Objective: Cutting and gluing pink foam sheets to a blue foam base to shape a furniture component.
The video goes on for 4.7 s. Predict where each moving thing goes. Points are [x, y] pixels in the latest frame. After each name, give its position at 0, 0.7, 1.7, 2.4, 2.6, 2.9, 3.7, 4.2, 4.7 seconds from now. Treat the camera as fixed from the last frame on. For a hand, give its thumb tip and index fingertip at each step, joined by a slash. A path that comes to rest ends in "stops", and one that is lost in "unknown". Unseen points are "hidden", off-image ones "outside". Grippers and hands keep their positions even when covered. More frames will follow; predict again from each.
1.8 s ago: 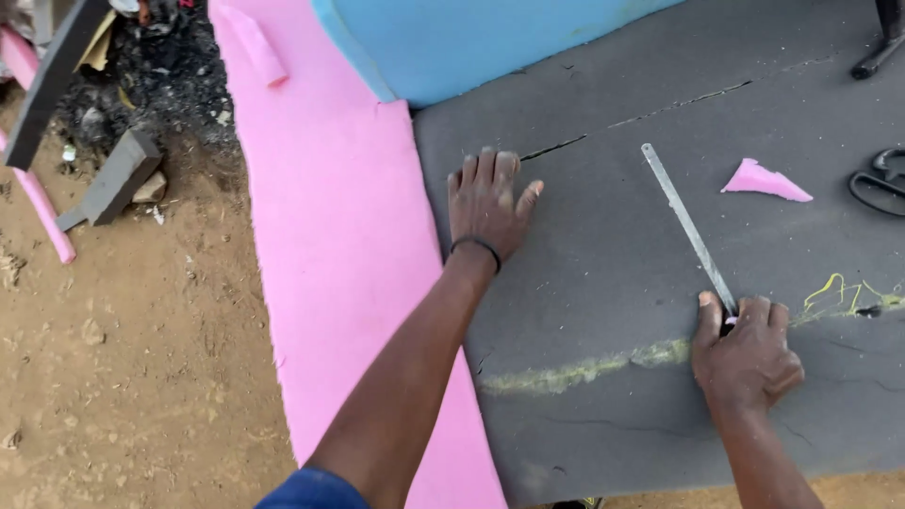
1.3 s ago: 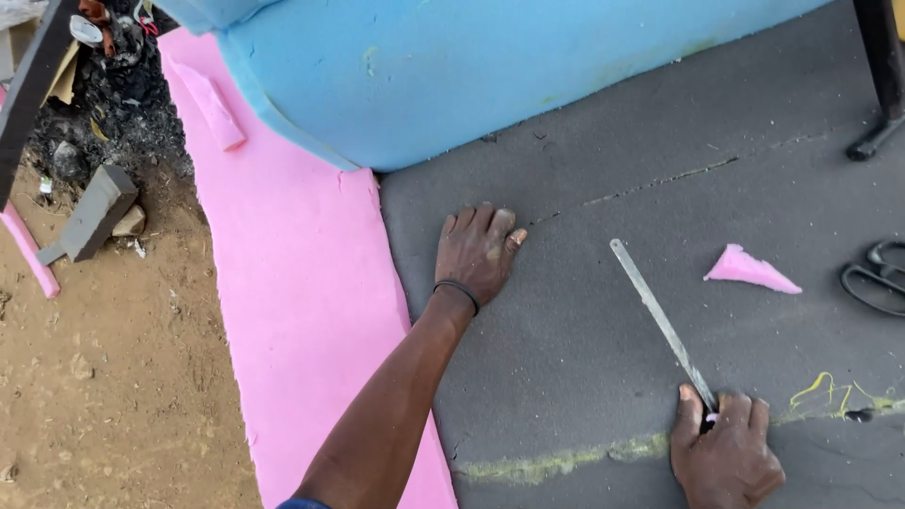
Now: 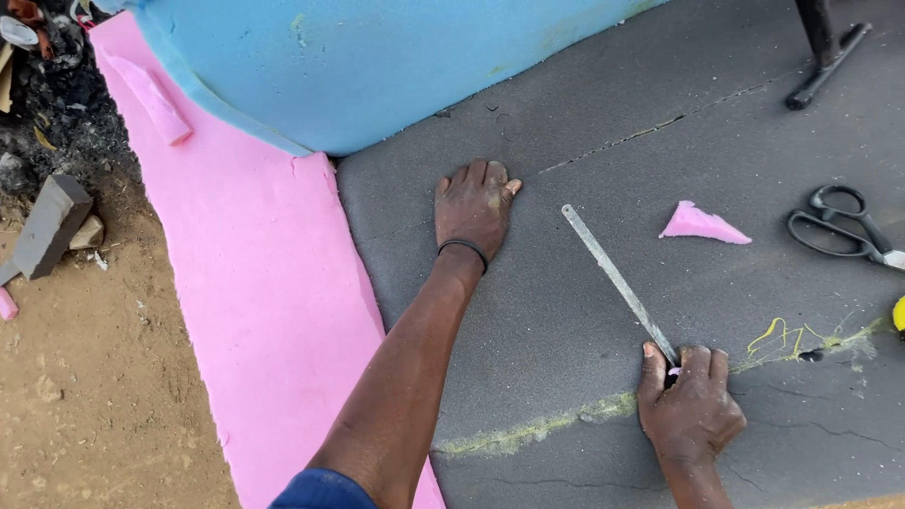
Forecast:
metal hacksaw blade: [621, 286] [632, 286] [637, 314] stops
yellow glue bottle: hidden hidden outside [791, 157] [746, 243] [592, 183] [551, 140] [554, 158] [522, 163]
left hand: [515, 181]/[502, 181] [516, 257]/[489, 221] [521, 261]/[491, 224] [530, 262]/[498, 233] [527, 263]/[500, 226] [518, 261]/[498, 237] [516, 262]/[503, 241] [514, 258]/[496, 237] [521, 262]/[503, 240]
right hand: [652, 348]/[682, 358] [659, 349]/[695, 350] outside unknown

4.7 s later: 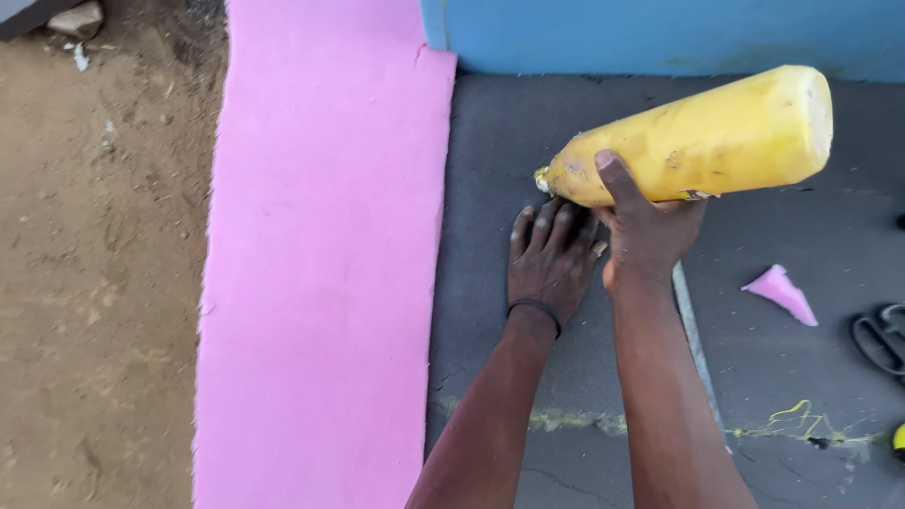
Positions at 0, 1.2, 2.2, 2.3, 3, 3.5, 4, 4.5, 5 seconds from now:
metal hacksaw blade: [693, 336] [693, 336] [693, 336] [693, 336] [693, 336] [693, 336] [693, 336] [693, 336] [703, 308]
yellow glue bottle: [700, 144] [816, 183] outside outside outside [855, 147] stops
left hand: [605, 246]/[596, 218] [616, 245]/[598, 211] [614, 248]/[603, 216] [613, 247]/[603, 216] [607, 252]/[595, 221] [609, 249]/[599, 216] [587, 240]/[588, 210] [580, 208]/[561, 165] [506, 260]/[464, 201]
right hand: [616, 148]/[699, 147] [742, 158]/[784, 184] unknown

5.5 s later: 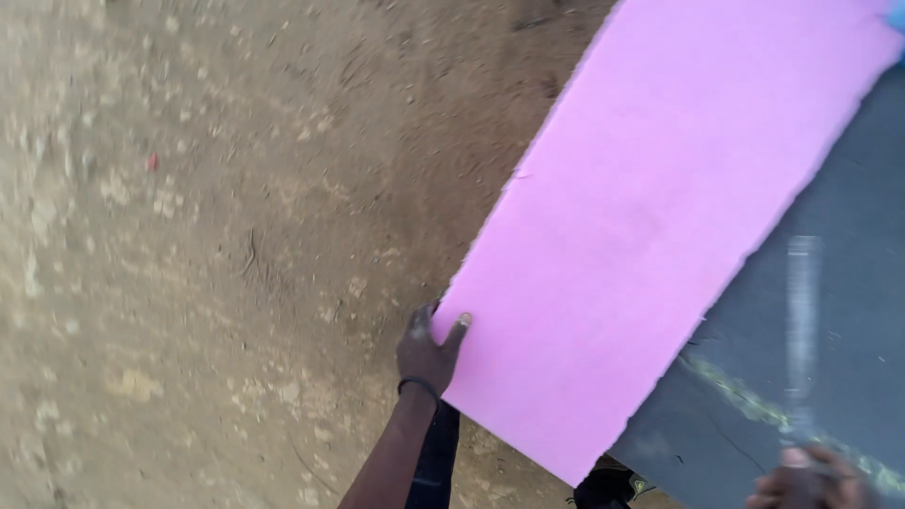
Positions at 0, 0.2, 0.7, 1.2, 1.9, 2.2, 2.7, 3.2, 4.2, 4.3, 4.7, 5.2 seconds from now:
metal hacksaw blade: [802, 339] [609, 311] [455, 291] [469, 236] [480, 231] [488, 218] [531, 104] [523, 108] [504, 170] [503, 165] [767, 75] [806, 16]
left hand: [466, 314]/[436, 304] [469, 319]/[446, 301] [440, 358]/[441, 351] [446, 301]/[444, 292] [492, 253]/[500, 253] [489, 223]/[490, 235] [506, 225]/[498, 236] [507, 211]/[499, 215] [481, 300]/[452, 278] [484, 301]/[454, 277] [529, 178]/[499, 158] [640, 9]/[619, 7]
right hand: [786, 423]/[744, 461] [645, 414]/[661, 385] [486, 328]/[517, 305] [502, 267]/[522, 248] [511, 261]/[514, 239] [525, 227]/[532, 210] [559, 186]/[570, 188] [553, 151]/[565, 159] [522, 236]/[535, 270] [522, 234]/[533, 267] [704, 183]/[692, 198] [759, 95]/[749, 127]

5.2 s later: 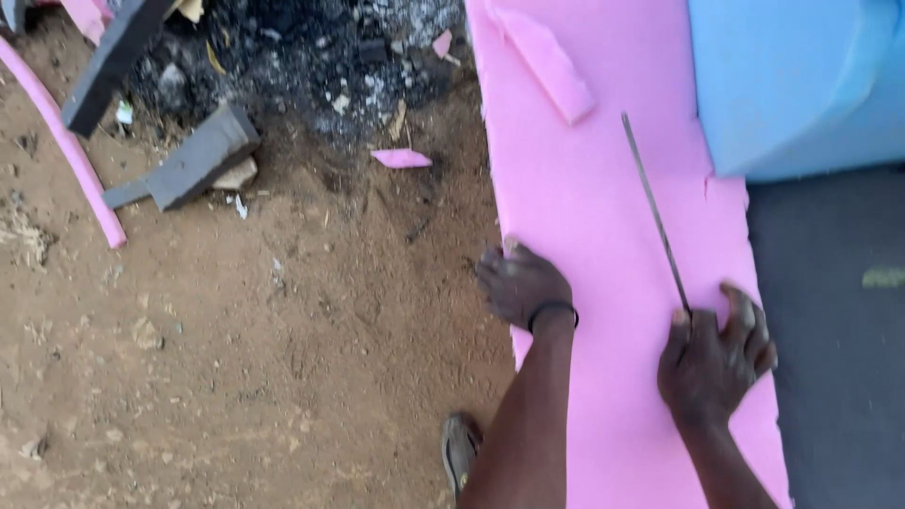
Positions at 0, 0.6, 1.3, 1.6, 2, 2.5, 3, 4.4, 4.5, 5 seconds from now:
metal hacksaw blade: [658, 216] [665, 215] [679, 206] [671, 212] [585, 442] [540, 479] [539, 474] [542, 471] [537, 468] [548, 495]
left hand: [513, 250]/[492, 249] [509, 252]/[483, 261] [539, 360]/[526, 354] [543, 387]/[517, 373] [539, 449]/[534, 429] [550, 428]/[557, 420] [546, 438]/[553, 436] [543, 442]/[547, 432] [548, 452]/[555, 448] [557, 446]/[567, 449]
right hand: [682, 308]/[689, 318] [692, 305]/[696, 320] [699, 308]/[706, 324] [706, 319]/[712, 325] outside outside/[587, 496] outside/[578, 490] [580, 499]/[573, 473] [574, 496]/[565, 470] outside/[574, 501]

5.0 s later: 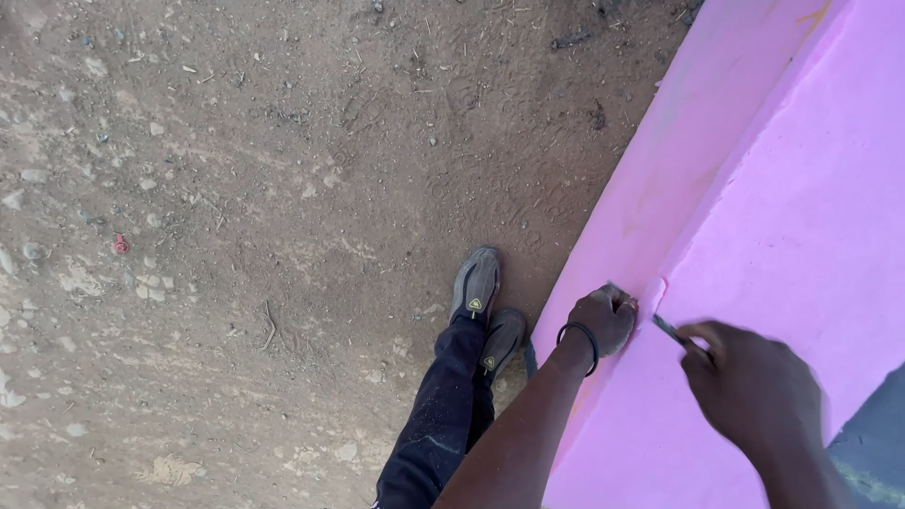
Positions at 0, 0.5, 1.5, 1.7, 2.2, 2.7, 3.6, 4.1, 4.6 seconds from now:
metal hacksaw blade: [667, 328] [661, 358] [639, 408] [601, 384] [613, 380] [604, 386] [603, 426] [595, 438] [580, 458]
long thin pink foam strip: [655, 298] [640, 306] [609, 319] [602, 321] [572, 323] [571, 328] [561, 337] [553, 337] [539, 342]
left hand: [630, 305]/[628, 313] [618, 298]/[620, 302] [589, 288]/[591, 294] [583, 288]/[587, 294] [588, 370]/[589, 367] [593, 380]/[594, 385] [582, 370]/[581, 371] [574, 370]/[568, 370] [556, 367]/[552, 376]
right hand: [708, 361]/[687, 343] [701, 392]/[685, 374] [683, 458]/[669, 425] [636, 433]/[624, 406] [648, 438]/[639, 407] [640, 433]/[627, 410] [622, 458]/[609, 436] [611, 474]/[604, 449] [604, 496]/[592, 468]

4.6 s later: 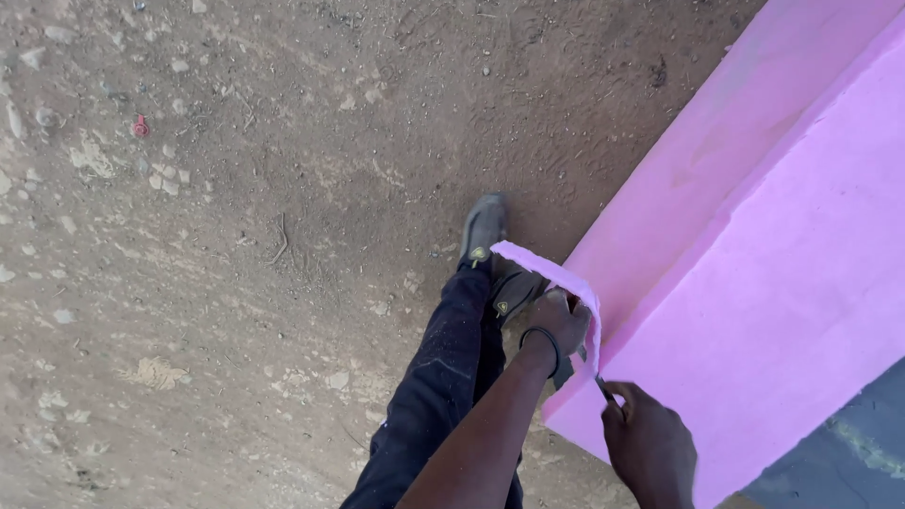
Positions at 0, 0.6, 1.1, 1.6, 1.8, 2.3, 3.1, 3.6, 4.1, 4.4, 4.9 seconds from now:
metal hacksaw blade: [602, 386] [605, 433] [604, 435] [587, 440] [576, 430] [575, 411] [575, 398] [582, 411] [609, 427] [617, 433] [624, 448]
long thin pink foam strip: [568, 281] [555, 279] [543, 284] [494, 305] [483, 325] [529, 379] [546, 367] [552, 373] [547, 378] [573, 339] [578, 356]
left hand: [583, 306]/[575, 317] [556, 299]/[556, 306] [527, 295]/[528, 302] [484, 316]/[484, 320] [473, 335]/[475, 341] [561, 390]/[540, 379] [570, 388]/[571, 384] [574, 400]/[581, 396] [581, 408]/[576, 403] [616, 425]/[618, 415] [605, 434]/[617, 413]
right hand: [625, 420]/[612, 398] [631, 444]/[629, 434] [628, 479]/[627, 452] [608, 480]/[614, 457] [596, 470]/[596, 446] [593, 422]/[590, 408] [587, 407]/[587, 389] [598, 418]/[593, 400] [634, 440]/[623, 422] [626, 443]/[628, 421] [649, 468]/[641, 442]

